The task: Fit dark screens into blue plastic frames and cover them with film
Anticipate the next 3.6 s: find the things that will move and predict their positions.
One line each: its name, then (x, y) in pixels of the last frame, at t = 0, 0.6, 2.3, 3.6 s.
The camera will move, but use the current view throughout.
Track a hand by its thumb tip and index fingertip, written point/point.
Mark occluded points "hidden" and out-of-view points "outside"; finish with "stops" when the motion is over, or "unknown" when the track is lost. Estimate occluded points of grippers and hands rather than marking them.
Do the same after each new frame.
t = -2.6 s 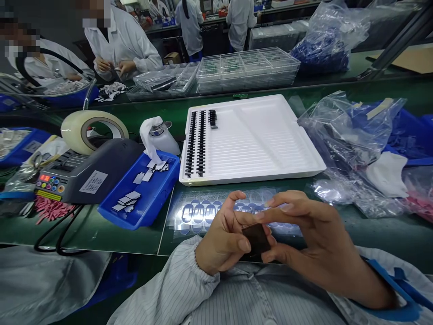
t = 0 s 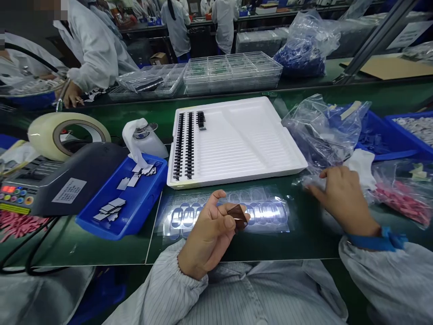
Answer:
dark glass screen: (237, 217) (271, 216) hidden (141, 249)
blue plastic frame: hidden hidden (423, 147) outside
left hand: (238, 217)/(223, 194) (282, 230)/(245, 197) outside outside
right hand: (312, 181)/(321, 181) (292, 242)/(287, 238) unknown

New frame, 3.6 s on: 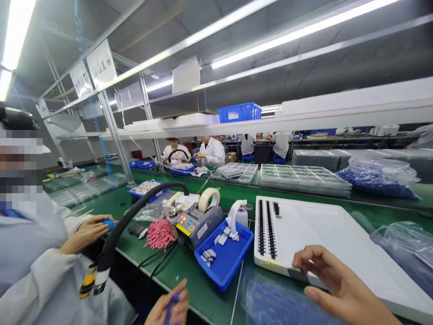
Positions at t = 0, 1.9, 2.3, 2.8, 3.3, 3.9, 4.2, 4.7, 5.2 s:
dark glass screen: (298, 274) outside outside outside outside outside outside outside outside
blue plastic frame: (172, 305) outside outside outside outside outside outside (94, 323) outside
white wiping cloth: (234, 214) (234, 214) (234, 214) (234, 214) (234, 214) (234, 214) (234, 214) (226, 210) (216, 205)
left hand: (175, 293)/(175, 281) outside outside outside outside outside outside/(88, 324) outside/(102, 317) outside
right hand: (303, 279)/(299, 264) outside/(72, 322) outside outside outside/(94, 322) outside/(102, 316) (205, 217)/(206, 210) unknown

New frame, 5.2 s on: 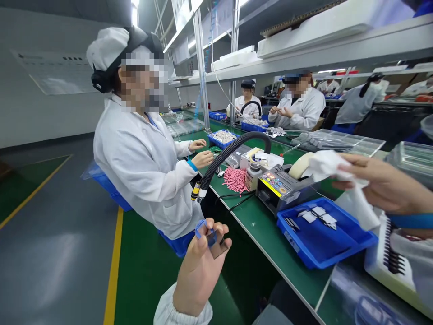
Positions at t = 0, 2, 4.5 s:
dark glass screen: (216, 244) (204, 244) (223, 254)
blue plastic frame: (205, 233) (189, 232) (200, 238)
left hand: (200, 232)/(208, 228) (188, 233)/(195, 227) (209, 249)/(210, 236)

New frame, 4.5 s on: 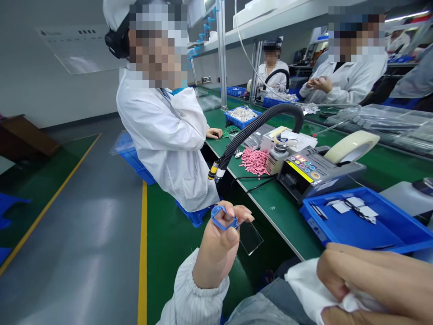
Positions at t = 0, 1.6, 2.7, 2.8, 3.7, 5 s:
dark glass screen: (250, 237) (311, 246) (421, 321) (410, 275) (350, 262) (404, 309)
blue plastic frame: (224, 218) (274, 222) (346, 248) (335, 246) (350, 263) (406, 312)
white wiping cloth: hidden (414, 185) outside stops
left hand: (235, 231)/(234, 217) (296, 242)/(282, 222) (338, 232)/(357, 247) (312, 213)/(354, 242) (326, 241)/(358, 256) (377, 297)/(404, 300)

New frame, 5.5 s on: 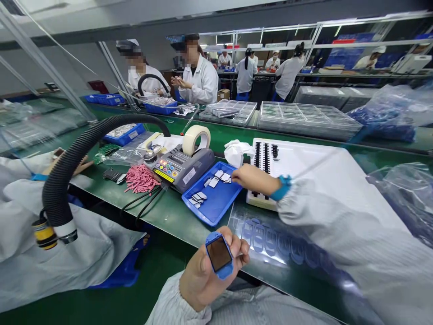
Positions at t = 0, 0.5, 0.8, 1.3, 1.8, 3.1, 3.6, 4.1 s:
dark glass screen: (219, 254) (206, 251) (211, 244) (207, 239) (216, 274) (241, 274) (311, 294) outside
blue plastic frame: (219, 255) (206, 253) (211, 245) (207, 240) (217, 276) (241, 275) (312, 296) outside
white film square with black edge: hidden hidden (226, 183) (225, 203) (237, 249) (252, 250) (328, 271) outside
left hand: (202, 260)/(226, 243) (189, 260)/(213, 240) (198, 250)/(215, 235) (197, 249)/(213, 227) (202, 287)/(226, 258) (236, 304)/(248, 258) outside/(316, 281) outside

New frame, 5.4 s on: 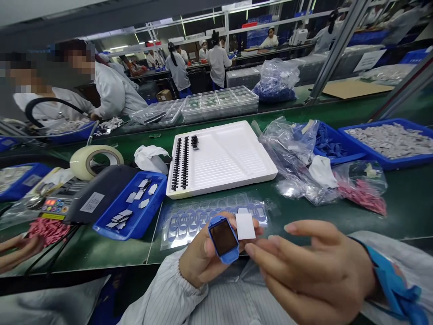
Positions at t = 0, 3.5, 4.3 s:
blue plastic frame: (224, 239) (236, 228) (235, 233)
white film square with black edge: (245, 225) (237, 230) (238, 236)
small pink strip: hidden (285, 185) (234, 225)
left hand: (207, 246)/(237, 227) (231, 228)/(246, 221) (232, 242)/(243, 235)
right hand: (283, 277)/(272, 280) (298, 182)/(284, 181) (255, 234)/(239, 226)

